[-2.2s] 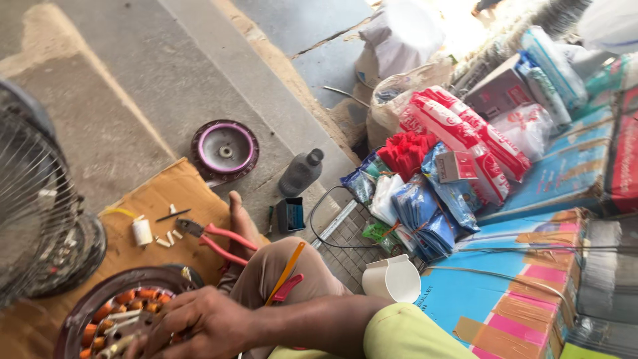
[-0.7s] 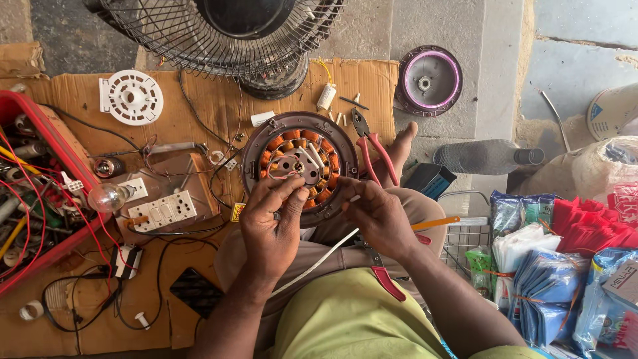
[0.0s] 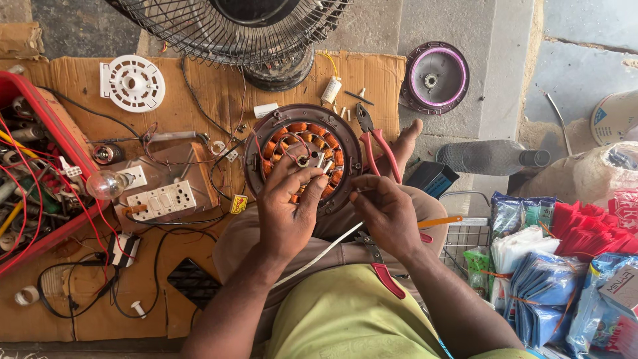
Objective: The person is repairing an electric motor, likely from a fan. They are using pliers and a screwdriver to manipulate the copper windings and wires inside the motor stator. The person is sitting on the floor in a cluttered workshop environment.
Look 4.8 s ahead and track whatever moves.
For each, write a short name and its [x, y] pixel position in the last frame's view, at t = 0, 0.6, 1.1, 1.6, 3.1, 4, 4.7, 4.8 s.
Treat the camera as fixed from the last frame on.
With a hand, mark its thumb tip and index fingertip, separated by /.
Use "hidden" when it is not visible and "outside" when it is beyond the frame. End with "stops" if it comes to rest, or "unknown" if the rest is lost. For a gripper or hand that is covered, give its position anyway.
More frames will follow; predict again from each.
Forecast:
short white insulation sleeve: [341, 180] [325, 171] [316, 169] [317, 170] hidden hidden hidden hidden
right hand: [354, 198]/[353, 185] [339, 188]/[338, 177] [327, 181]/[324, 167] [334, 181]/[332, 172] [333, 168]/[336, 163] [337, 186]/[324, 171] [335, 171]/[338, 171] [336, 166]/[339, 172]

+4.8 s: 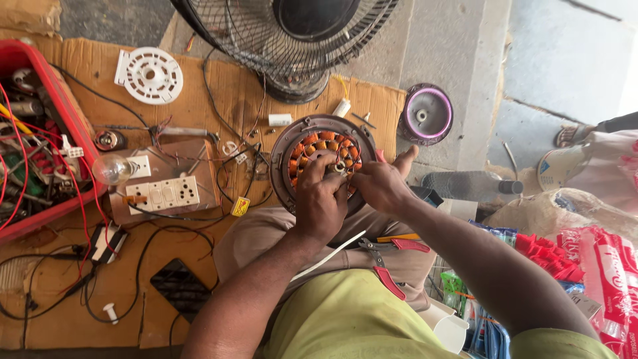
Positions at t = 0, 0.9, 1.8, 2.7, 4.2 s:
right hand: [352, 176]/[352, 182] [358, 187]/[350, 174] [369, 178]/[366, 178] [364, 184]/[358, 175] [367, 187]/[369, 176]

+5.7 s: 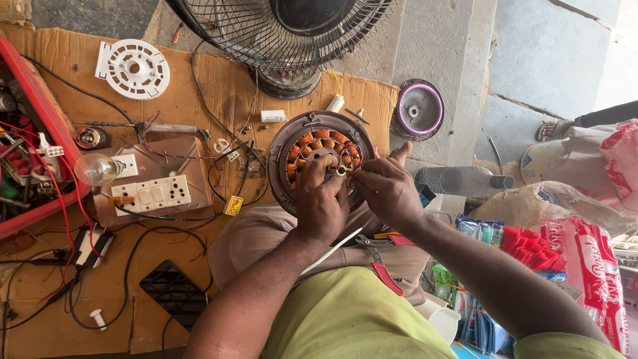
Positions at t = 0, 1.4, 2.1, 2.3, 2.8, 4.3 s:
right hand: [357, 186]/[353, 175] [362, 185]/[357, 175] [356, 177]/[366, 174] [356, 174]/[358, 180] [361, 182]/[357, 170] [358, 174]/[365, 180]

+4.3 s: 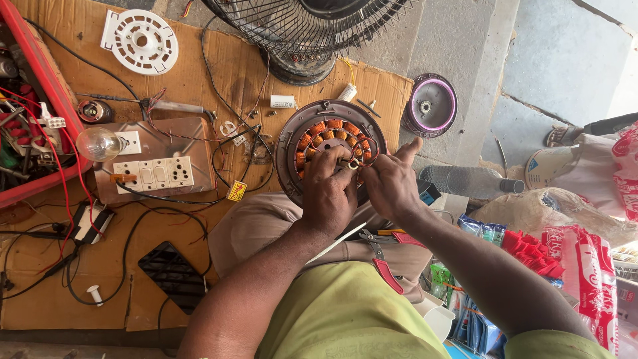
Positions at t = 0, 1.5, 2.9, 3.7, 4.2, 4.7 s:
fan motor stator with copper windings: [332, 154] [332, 158] [330, 156] [329, 152] [322, 155] [319, 156]
left hand: [352, 174]/[357, 163] [352, 176]/[350, 169] [353, 174]/[355, 165] [350, 173]/[352, 161] [346, 174]/[343, 164] [344, 174]/[341, 165]
right hand: [368, 168]/[374, 175] [394, 244]/[396, 239] [358, 172]/[363, 175] [359, 174]/[360, 168] [356, 172]/[350, 166] [349, 175]/[343, 167]

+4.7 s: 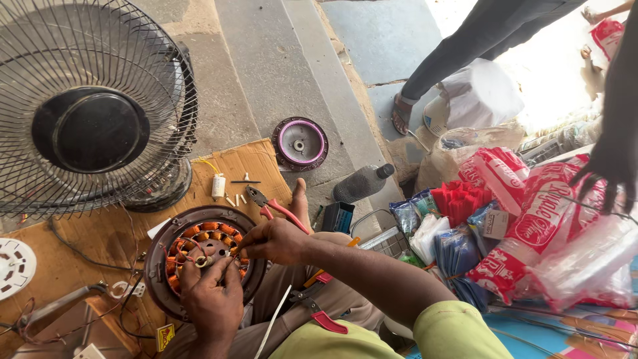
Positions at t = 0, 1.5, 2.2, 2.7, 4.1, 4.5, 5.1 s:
left hand: [234, 263]/[227, 257] [237, 260]/[230, 255] [235, 265]/[232, 260] [237, 267]/[230, 260] [220, 281]/[224, 262] [191, 282]/[190, 266] [199, 283]/[190, 267]
right hand: [245, 256]/[240, 250] [262, 249]/[254, 242] [254, 250]/[244, 245] [250, 257]/[239, 252] [252, 258]/[251, 254] [249, 263]/[239, 250] [227, 274]/[217, 262]

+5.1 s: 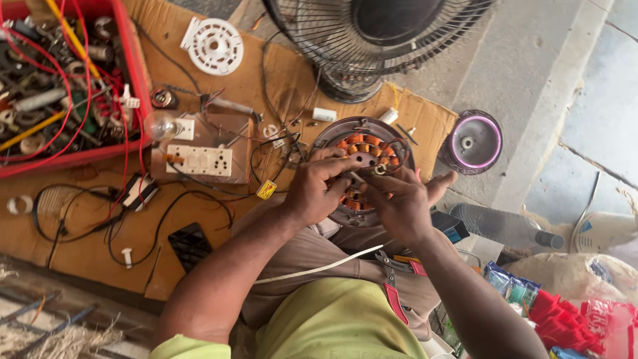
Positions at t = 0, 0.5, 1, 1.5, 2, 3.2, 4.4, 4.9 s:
left hand: [345, 178]/[355, 162] [344, 169]/[355, 161] [351, 175]/[355, 164] [349, 172]/[356, 165] [344, 169]/[347, 161] [347, 172]/[350, 165] [357, 213]/[367, 205] [375, 214]/[378, 205]
right hand: [365, 191]/[367, 177] [367, 188]/[368, 175] [370, 191]/[373, 175] [375, 189]/[378, 177] [407, 186]/[402, 172] [387, 219]/[385, 208] [371, 217]/[370, 218] [388, 208]/[379, 215]

